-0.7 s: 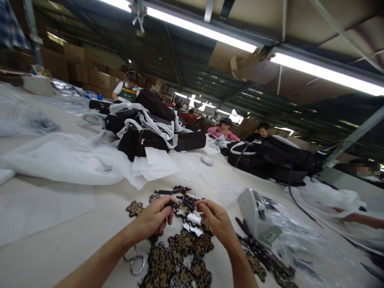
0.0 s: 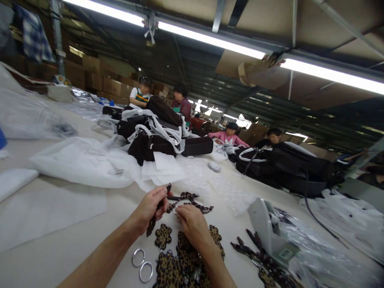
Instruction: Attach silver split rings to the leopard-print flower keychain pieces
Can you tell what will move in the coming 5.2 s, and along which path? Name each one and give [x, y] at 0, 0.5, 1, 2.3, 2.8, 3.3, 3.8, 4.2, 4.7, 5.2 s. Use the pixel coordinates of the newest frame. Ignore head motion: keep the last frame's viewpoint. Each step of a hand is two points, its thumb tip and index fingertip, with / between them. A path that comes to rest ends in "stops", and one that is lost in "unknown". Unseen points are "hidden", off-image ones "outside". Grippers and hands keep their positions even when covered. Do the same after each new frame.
leopard-print strap: [157, 211] [159, 213] [170, 211] [171, 211] [175, 215] [173, 215] [172, 215] [175, 219] [173, 217] [175, 226]
silver split ring: [179, 208] [178, 215] [184, 215] [186, 214] [188, 222] [188, 219] [188, 222] [190, 230] [185, 227] [190, 227]
left hand: [169, 188]/[172, 196] [167, 192]/[166, 199] [184, 207]/[180, 212] [188, 214]/[183, 216] [192, 222]/[183, 223] [190, 223]/[181, 224] [190, 218]/[183, 224] [191, 228]/[184, 230] [190, 223]/[180, 225] [188, 212]/[188, 219]
right hand: [181, 216]/[176, 214] [182, 211]/[177, 207] [186, 208]/[189, 212] [188, 218]/[187, 216] [189, 230]/[187, 222] [189, 225]/[187, 218] [188, 220]/[184, 219] [189, 239]/[185, 230] [185, 232]/[184, 233] [193, 232]/[194, 232]

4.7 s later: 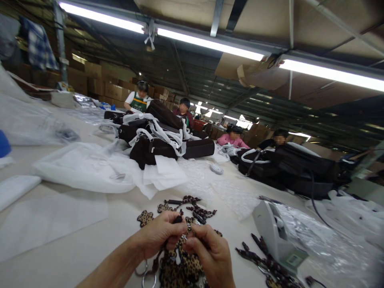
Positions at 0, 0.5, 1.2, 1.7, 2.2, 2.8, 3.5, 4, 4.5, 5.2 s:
leopard-print strap: [176, 222] [178, 232] [157, 206] [157, 206] [157, 206] [157, 206] [153, 223] [183, 226] [178, 228] [172, 239]
silver split ring: [188, 233] [194, 233] [212, 231] [196, 237] [187, 246] [192, 235] [204, 229] [192, 233] [188, 236] [189, 235]
leopard-print flower piece: hidden hidden [173, 247] [167, 240] [175, 232] [181, 237] [194, 246] [189, 249] [187, 253] [184, 253]
left hand: [194, 228]/[184, 230] [191, 217]/[191, 224] [170, 238]/[184, 249] [167, 246]/[169, 239] [182, 241]/[187, 236] [183, 251]/[195, 233] [149, 231]/[158, 235] [188, 235]/[198, 230] [184, 237]/[193, 233] [186, 235]/[190, 229]
right hand: [188, 238]/[187, 239] [196, 238]/[197, 238] [213, 236]/[214, 234] [198, 244]/[200, 243] [189, 251]/[190, 250] [193, 240]/[195, 240] [204, 237]/[204, 233] [196, 240]/[195, 242] [190, 238]/[191, 241] [190, 241]/[192, 246]

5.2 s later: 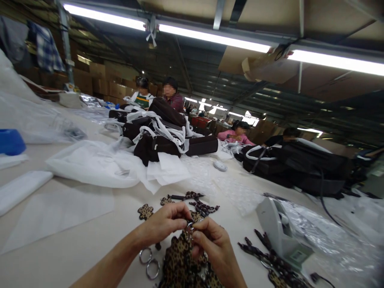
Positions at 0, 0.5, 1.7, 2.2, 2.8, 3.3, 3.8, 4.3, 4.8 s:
leopard-print strap: [174, 230] [165, 234] hidden [205, 227] hidden hidden hidden hidden hidden
silver split ring: [190, 228] [187, 228] hidden [210, 216] hidden hidden hidden hidden hidden
leopard-print flower piece: [185, 244] [183, 245] hidden [209, 240] hidden hidden hidden hidden hidden
silver split ring: hidden hidden hidden hidden hidden hidden hidden [182, 223] [174, 224]
left hand: [188, 227]/[191, 222] [183, 231]/[189, 230] unknown

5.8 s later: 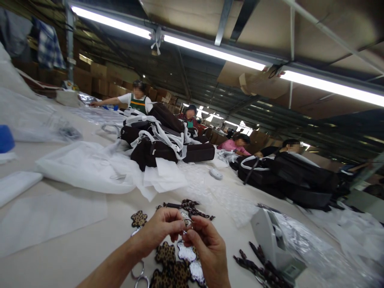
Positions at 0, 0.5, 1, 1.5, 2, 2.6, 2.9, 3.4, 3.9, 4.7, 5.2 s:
silver split ring: [187, 225] [186, 227] [189, 230] [188, 229] [188, 229] [187, 226] [187, 233] [196, 234] [193, 238] [187, 244] [195, 234]
leopard-print flower piece: hidden hidden hidden hidden hidden hidden hidden [165, 212] [170, 215] [175, 225] [181, 228]
left hand: [189, 226]/[182, 230] [187, 223]/[181, 231] [189, 227]/[187, 235] [190, 233]/[186, 233] [188, 229]/[184, 230] [190, 225]/[182, 229] [192, 230]/[183, 233] [177, 248]/[180, 243] [173, 223]/[173, 224] [184, 212]/[174, 213] [187, 217]/[177, 217]
right hand: [189, 229]/[191, 221] [191, 235]/[188, 228] [193, 225]/[193, 230] [191, 230]/[189, 224] [192, 234]/[194, 233] [188, 235]/[187, 227] [190, 236]/[187, 233] [198, 236]/[198, 232] [196, 239]/[196, 237] [189, 243]/[190, 243] [199, 233]/[198, 231]

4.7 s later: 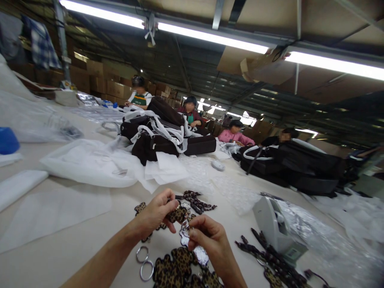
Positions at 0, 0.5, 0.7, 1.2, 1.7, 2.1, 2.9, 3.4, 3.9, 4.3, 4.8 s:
silver split ring: [187, 231] [195, 222] [207, 216] [211, 217] [210, 216] [200, 224] [187, 227] [301, 234] hidden hidden hidden
leopard-print flower piece: [175, 214] [180, 216] [198, 224] [198, 226] [201, 226] [199, 235] [186, 241] hidden hidden hidden hidden
leopard-print strap: [181, 197] [181, 197] [181, 197] [187, 197] [171, 220] [176, 218] [178, 225] [278, 245] hidden hidden hidden
silver split ring: [147, 270] [147, 270] [147, 270] [147, 270] [147, 270] [147, 270] [147, 270] [147, 270] [147, 270] [145, 272] [153, 255]
left hand: [183, 201]/[174, 203] [185, 206]/[177, 207] [171, 193]/[171, 202] [185, 200]/[186, 201] [158, 215]/[163, 220] [175, 223]/[181, 225] [181, 228]/[187, 232] [173, 208]/[178, 207] [168, 203]/[172, 207] [159, 197]/[166, 199] [161, 201]/[167, 204]
right hand: [189, 230]/[190, 230] [198, 220]/[198, 219] [209, 218]/[209, 216] [215, 219]/[214, 218] [213, 221]/[212, 219] [204, 225]/[203, 225] [189, 230]/[190, 230] [312, 235]/[314, 228] [203, 217]/[197, 218] [146, 280]/[142, 274] [148, 254]/[149, 260]

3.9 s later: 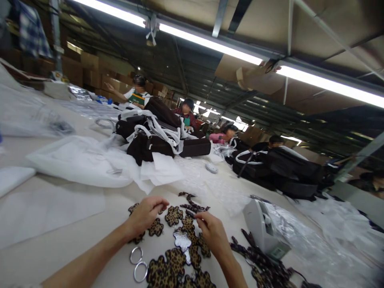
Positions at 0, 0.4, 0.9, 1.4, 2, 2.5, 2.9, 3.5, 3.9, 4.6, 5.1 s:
silver split ring: [140, 272] [139, 274] [149, 257] [177, 228] [178, 224] [179, 232] [228, 215] [222, 217] [211, 219] [201, 225] [196, 229]
leopard-print flower piece: [174, 215] [174, 215] [174, 215] [174, 215] [174, 215] [174, 215] [174, 215] [176, 217] [173, 220] [177, 215] [181, 225]
left hand: [164, 204]/[169, 209] [156, 198]/[163, 200] [158, 202]/[163, 206] [177, 228]/[175, 225] [180, 222]/[174, 225] [180, 223]/[174, 229] [179, 210]/[178, 218] [177, 219]/[181, 205] [170, 226]/[174, 219] [181, 216]/[182, 221] [185, 227]/[192, 225]
right hand: [198, 219]/[193, 220] [141, 282]/[137, 276] [144, 256]/[144, 261] [176, 224]/[181, 228] [178, 229]/[179, 216] [180, 237]/[180, 234] [229, 218]/[229, 214] [225, 221]/[223, 217] [213, 224]/[212, 219] [204, 229]/[203, 225] [197, 235]/[196, 232]

